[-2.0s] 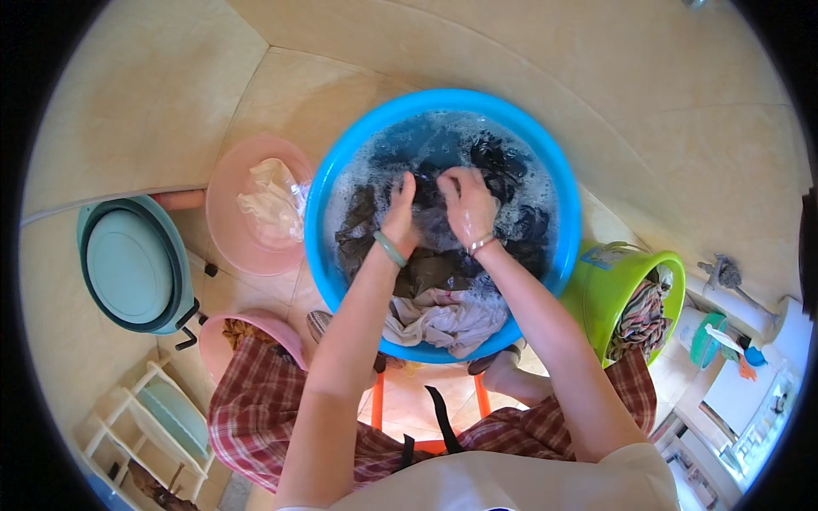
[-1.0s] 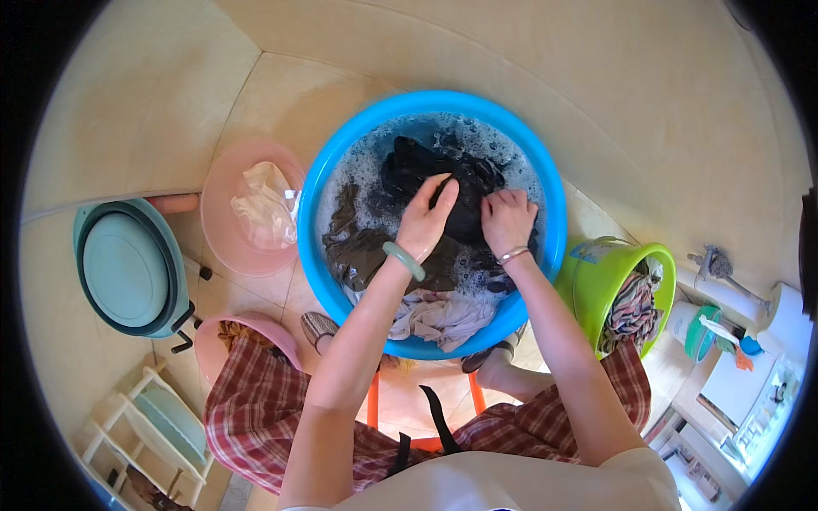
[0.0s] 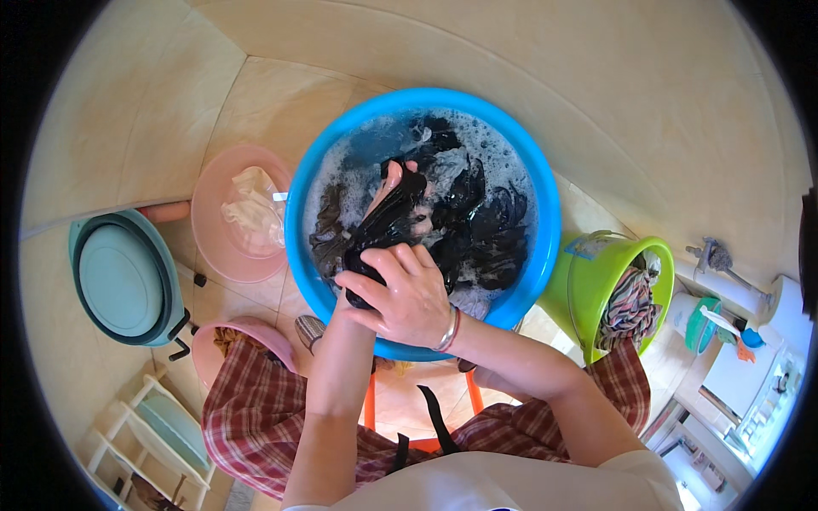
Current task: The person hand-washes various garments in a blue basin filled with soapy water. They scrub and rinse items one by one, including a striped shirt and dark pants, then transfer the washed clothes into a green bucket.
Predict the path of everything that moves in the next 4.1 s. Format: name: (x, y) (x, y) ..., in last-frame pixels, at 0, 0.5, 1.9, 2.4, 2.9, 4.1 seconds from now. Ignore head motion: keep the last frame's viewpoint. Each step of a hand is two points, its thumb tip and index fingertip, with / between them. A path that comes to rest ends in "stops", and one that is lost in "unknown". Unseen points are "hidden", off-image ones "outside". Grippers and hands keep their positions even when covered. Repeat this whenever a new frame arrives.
black garment with white label: (399, 215) (424, 207) (412, 215) (430, 173) (421, 229) (453, 225)
left hand: (385, 165)/(409, 162) (382, 189)/(401, 186) (382, 191)/(398, 181) (377, 190)/(374, 179) (404, 179)/(428, 165) (445, 211)/(454, 152)
right hand: (355, 308)/(353, 285) (428, 169)/(432, 174) (402, 177)/(412, 185) (436, 206)/(428, 191) (365, 317)/(367, 301) (468, 237)/(461, 215)

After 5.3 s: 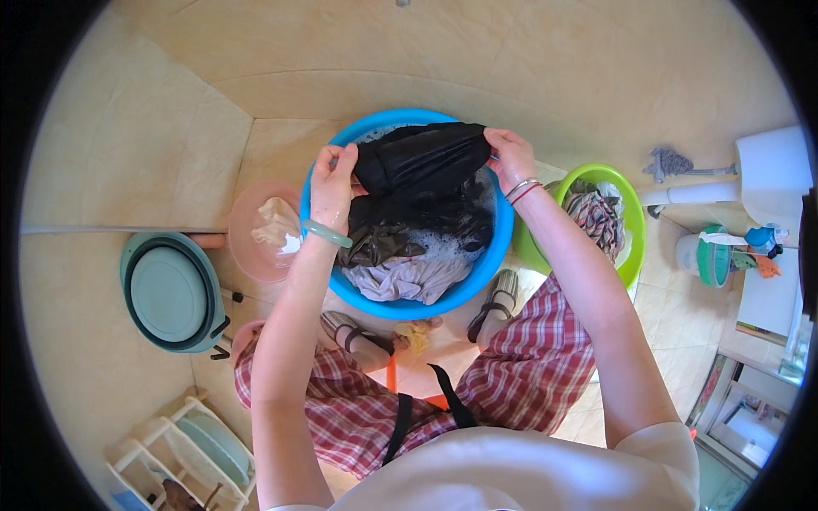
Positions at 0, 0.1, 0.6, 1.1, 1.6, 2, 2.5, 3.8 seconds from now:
black garment with white label: (419, 166) (411, 168) (385, 164) (405, 180) (401, 177) (397, 182) (398, 186) (422, 166)
left hand: (352, 143)/(351, 157) (343, 133)/(344, 149) (324, 115)/(331, 124) (394, 208)/(378, 196) (343, 121)/(347, 137) (366, 199)/(351, 193) (375, 182)/(378, 181) (341, 190)/(335, 176)
right hand: (486, 127)/(481, 129) (477, 134)/(473, 134) (417, 182)/(420, 185) (444, 121)/(433, 131) (448, 203)/(454, 185) (416, 226)/(418, 204) (421, 207)/(422, 189) (480, 105)/(469, 105)

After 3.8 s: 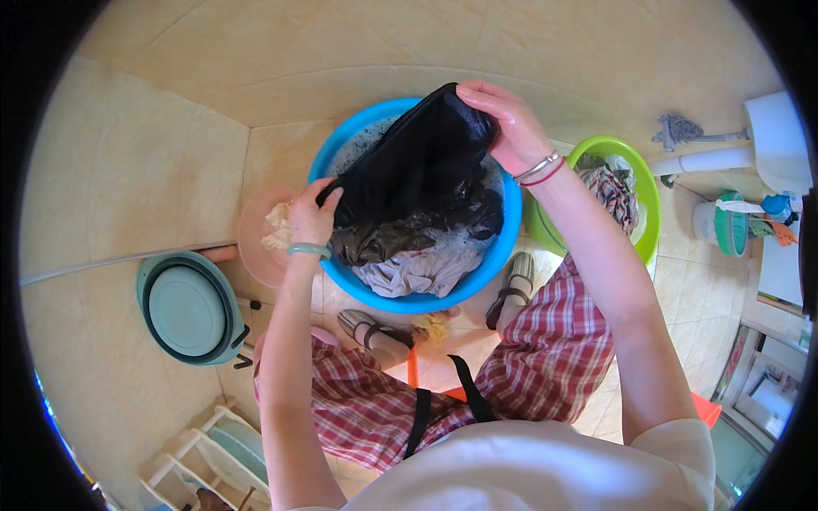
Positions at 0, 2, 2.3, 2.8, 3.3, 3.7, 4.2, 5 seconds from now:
black garment with white label: (415, 160) (413, 178) (407, 174) (405, 172) (408, 175) (401, 178) (361, 104) (400, 162)
left hand: (340, 191)/(332, 179) (372, 216)/(369, 214) (392, 212)/(385, 203) (380, 205)/(380, 187) (393, 218)/(380, 215) (357, 196)/(364, 180) (281, 73)/(299, 51) (387, 164)/(396, 152)
right hand: (465, 90)/(453, 91) (455, 209)/(454, 206) (444, 180)/(443, 177) (425, 194)/(427, 185) (431, 208)/(441, 204) (459, 164)/(452, 159) (473, 45)/(443, 31) (398, 169)/(399, 135)

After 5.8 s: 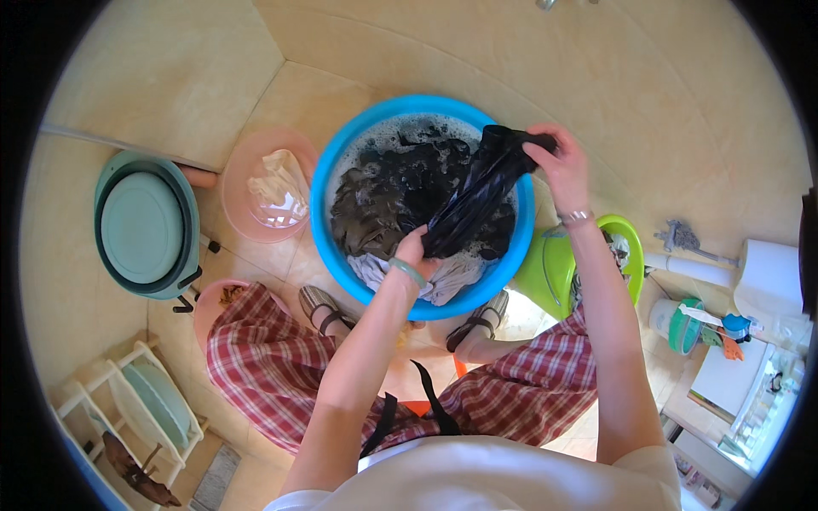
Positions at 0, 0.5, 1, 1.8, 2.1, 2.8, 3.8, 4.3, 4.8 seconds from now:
black garment with white label: (476, 192) (464, 199) (460, 215) (465, 180) (452, 180) (458, 251) (473, 251) (475, 276) (465, 264)
left hand: (422, 222)/(440, 219) (435, 196)/(470, 183) (405, 233)/(474, 213) (494, 249)/(474, 233) (484, 249)/(455, 234) (465, 205)/(489, 220) (482, 212)/(494, 224) (504, 246)/(498, 236) (485, 247)/(468, 219)
right hand: (528, 146)/(530, 133) (492, 223)/(467, 207) (499, 176)/(444, 160) (446, 192)/(449, 193) (436, 205)/(451, 208) (464, 167)/(450, 155) (484, 173)/(457, 155) (457, 189)/(439, 189) (442, 175)/(447, 207)

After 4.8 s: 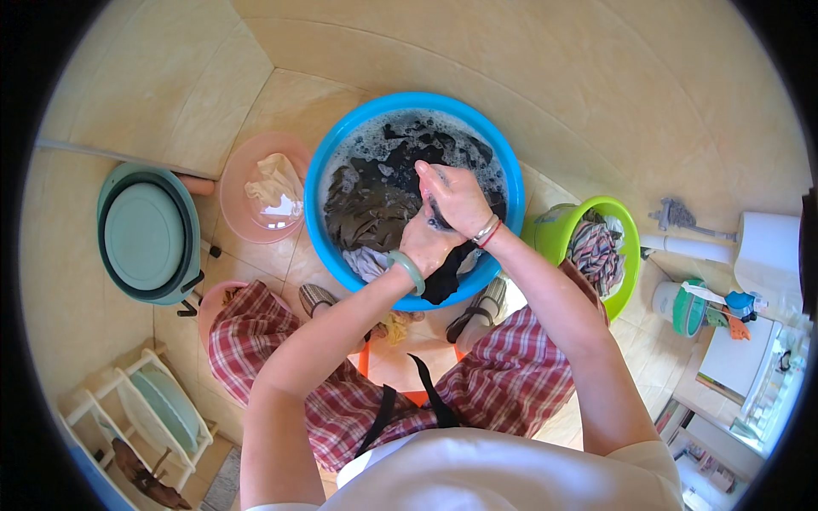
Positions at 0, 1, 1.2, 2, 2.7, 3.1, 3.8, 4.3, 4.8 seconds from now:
black garment with white label: (445, 249) (441, 184) (478, 193) (621, 267) (606, 264) stops
small dark brown garment: hidden hidden hidden hidden (487, 222) (455, 218) (425, 179) (408, 186) (419, 196)
left hand: (468, 233)/(451, 208) (402, 173)/(362, 172) (389, 163)/(388, 167) (603, 290)/(598, 276) (433, 260)/(432, 237) (434, 266)/(433, 249) (412, 143)/(439, 158) (392, 171)/(408, 170) (389, 186)/(383, 171)
right hand: (419, 166)/(427, 197) (473, 205)/(482, 158) (533, 188)/(530, 151) (652, 255)/(653, 253) (512, 229)/(507, 204) (468, 222)/(466, 209) (397, 240)/(400, 194) (407, 165)/(412, 168) (439, 209)/(444, 193)

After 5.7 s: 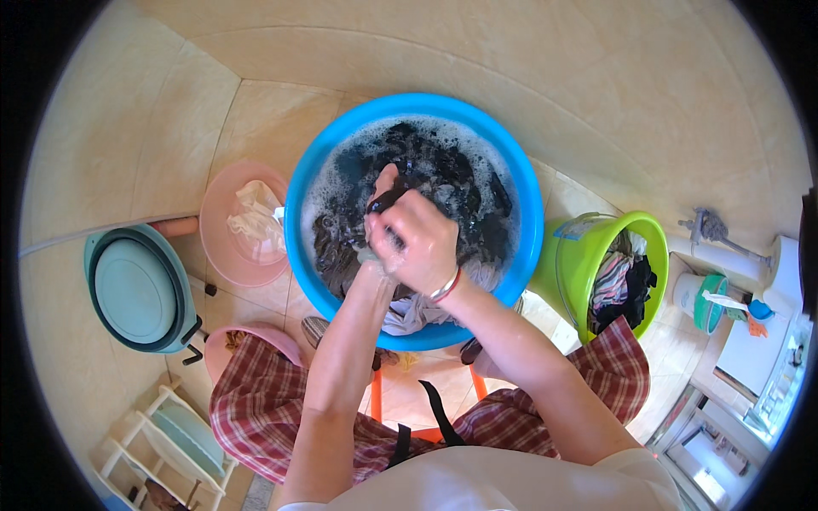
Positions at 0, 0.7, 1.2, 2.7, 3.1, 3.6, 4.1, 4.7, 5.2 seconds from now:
small dark brown garment: (390, 211) (413, 210) (402, 218) (397, 214) (417, 224) (435, 207) (431, 217) (449, 245) (452, 241)
left hand: (377, 177)/(406, 172) (385, 190)/(376, 189) (373, 190)/(403, 194) (385, 188)/(410, 189) (387, 189)/(400, 195) (388, 203)/(366, 194) (388, 209)/(412, 196) (394, 221)/(443, 221) (460, 239)/(439, 236)
right hand: (375, 220)/(387, 223) (433, 204)/(437, 190) (337, 285)/(338, 259) (336, 284)/(343, 264) (428, 180)/(435, 188) (451, 217)/(450, 201) (488, 214)/(480, 175) (465, 214)/(469, 194) (488, 196)/(464, 195)

